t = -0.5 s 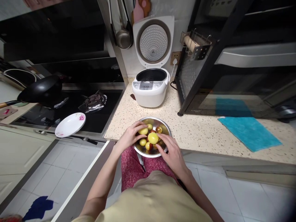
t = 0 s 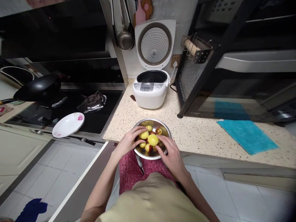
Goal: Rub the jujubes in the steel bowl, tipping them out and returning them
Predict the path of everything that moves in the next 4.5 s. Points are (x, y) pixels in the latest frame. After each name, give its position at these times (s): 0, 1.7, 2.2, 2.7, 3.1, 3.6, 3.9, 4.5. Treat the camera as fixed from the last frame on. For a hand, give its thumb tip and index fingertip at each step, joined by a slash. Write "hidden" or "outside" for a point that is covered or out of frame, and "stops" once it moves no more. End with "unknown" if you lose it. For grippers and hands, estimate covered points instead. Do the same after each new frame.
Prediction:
steel bowl: (151, 139) (151, 139) (151, 139) (151, 139) (153, 137) (160, 126) (161, 122) (161, 117)
large pale yellow jujube: (144, 134) (142, 135) (142, 135) (141, 134) (144, 133) (151, 123) (151, 121) (147, 119)
large yellow jujube: (153, 140) (151, 140) (151, 140) (151, 140) (152, 139) (157, 130) (152, 127) hidden
left hand: (146, 141)/(150, 130) (145, 148)/(145, 135) (145, 147)/(145, 135) (149, 147)/(146, 132) (152, 137)/(147, 122) (154, 126)/(151, 115) (153, 120)/(152, 114) (151, 118)/(149, 113)

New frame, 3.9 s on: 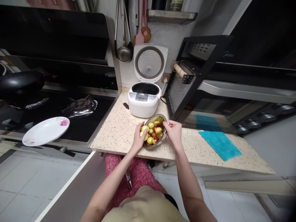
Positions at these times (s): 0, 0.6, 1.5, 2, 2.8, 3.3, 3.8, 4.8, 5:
steel bowl: (154, 130) (154, 126) (160, 124) (169, 131) (169, 153) (167, 151) (167, 151) (161, 152) (162, 152)
large pale yellow jujube: (144, 129) (141, 127) (139, 123) stops
large yellow jujube: (145, 136) hidden hidden hidden (137, 141) (139, 132) stops
left hand: (146, 128)/(145, 122) (144, 127)/(142, 121) (152, 142)/(150, 124) (151, 143)/(150, 130) (139, 144)/(141, 134) (141, 135)/(141, 128) (147, 145)/(148, 139) (145, 148)/(145, 138) (151, 159)/(152, 146)
right hand: (163, 122)/(169, 130) (161, 115)/(167, 121) (166, 114)/(170, 118) (177, 123)/(184, 131) (185, 148)/(185, 152) (183, 148)/(190, 157) (182, 131)/(181, 135) (158, 119)/(158, 119) (162, 120)/(160, 119)

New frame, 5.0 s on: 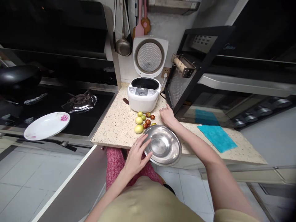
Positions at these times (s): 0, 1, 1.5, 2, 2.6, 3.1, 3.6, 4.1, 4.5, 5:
steel bowl: (161, 145) (162, 144) (165, 144) (166, 144) stops
medium yellow-green jujube: hidden (145, 131) (145, 135) (145, 139) (159, 151) (173, 145) (170, 146) stops
left hand: (151, 151)/(152, 139) (142, 143)/(144, 132) (147, 140)/(151, 128) (145, 141)/(147, 136) (155, 156)/(162, 151) (158, 158)/(163, 150) (158, 157)/(162, 154) (146, 131)/(148, 126) (148, 129)/(153, 126) (155, 136)/(155, 127)
right hand: (161, 115)/(159, 114) (163, 139)/(163, 135) (182, 143)/(175, 139) (183, 140)/(176, 138) (156, 153)/(154, 144) (171, 147)/(169, 142) (171, 149)/(167, 144) (172, 147)/(170, 144) (177, 145)/(176, 142) (168, 143)/(167, 138)

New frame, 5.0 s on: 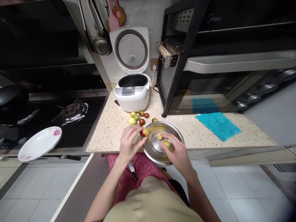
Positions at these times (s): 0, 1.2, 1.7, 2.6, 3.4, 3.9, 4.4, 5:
red and yellow jujube: (144, 133) (158, 145) (154, 142) stops
olive-brown jujube: (154, 120) (154, 120) (156, 122) (158, 124) (153, 140) (158, 137) (159, 135) (159, 135)
small red jujube with yellow patch: (138, 127) (138, 127) (138, 127) (138, 127) (138, 127) (138, 127) (142, 130) (147, 136)
left hand: (147, 138)/(144, 129) (150, 123)/(155, 120) (161, 121)/(165, 121) (159, 128)/(160, 122) (147, 151)/(150, 145) (136, 130)/(137, 125) (137, 126)/(140, 125) (148, 141)/(147, 137)
right hand: (161, 143)/(159, 138) (162, 148)/(155, 145) (168, 147)/(163, 141) (165, 139)/(165, 133) (153, 143)/(150, 139) (154, 140)/(153, 137) (162, 138)/(161, 138) (153, 142)/(151, 137)

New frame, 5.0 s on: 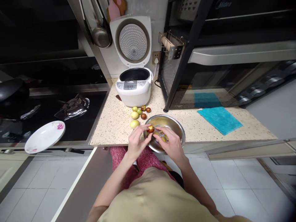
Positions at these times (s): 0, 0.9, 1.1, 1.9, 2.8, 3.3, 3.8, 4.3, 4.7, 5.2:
small red jujube with yellow patch: (150, 129) (162, 133) stops
round dark red jujube: (143, 116) (143, 116) (143, 116) (144, 117) (145, 116) (153, 134) (171, 126) (166, 129) stops
left hand: (151, 133)/(150, 130) (151, 149)/(155, 148) (151, 150)/(156, 149) (140, 120)/(143, 116) (149, 120)/(148, 113) (158, 138)/(152, 126) (153, 144)/(157, 137) (150, 141)/(155, 137) (143, 116)/(148, 112) (149, 111)/(152, 113)
right hand: (155, 134)/(154, 130) (161, 136)/(157, 131) (161, 135)/(157, 133) (163, 135)/(159, 133) (164, 131)/(160, 128) (157, 138)/(151, 128) (171, 129)/(168, 124) (167, 132)/(162, 128) (172, 130)/(166, 127) (176, 129)/(171, 126)

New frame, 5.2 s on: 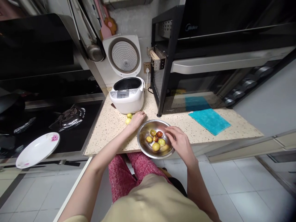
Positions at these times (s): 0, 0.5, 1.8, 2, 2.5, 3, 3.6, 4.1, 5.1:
oval dark red jujube: (144, 120) (148, 124) (150, 145) stops
mottled brown jujube: (137, 114) (137, 114) (137, 114) (137, 114) hidden hidden hidden (148, 131) (146, 133)
left hand: (143, 117)/(146, 119) (150, 127)/(152, 121) (136, 129)/(137, 121) (137, 120)/(139, 114) (138, 116)/(141, 114) (140, 117)/(143, 116) (139, 117)/(142, 116) (147, 133)/(150, 128) (134, 124)/(138, 120)
right hand: (168, 133)/(163, 130) (158, 133)/(156, 128) (152, 148)/(149, 144) (153, 145)/(151, 141) (162, 140)/(160, 138) stops

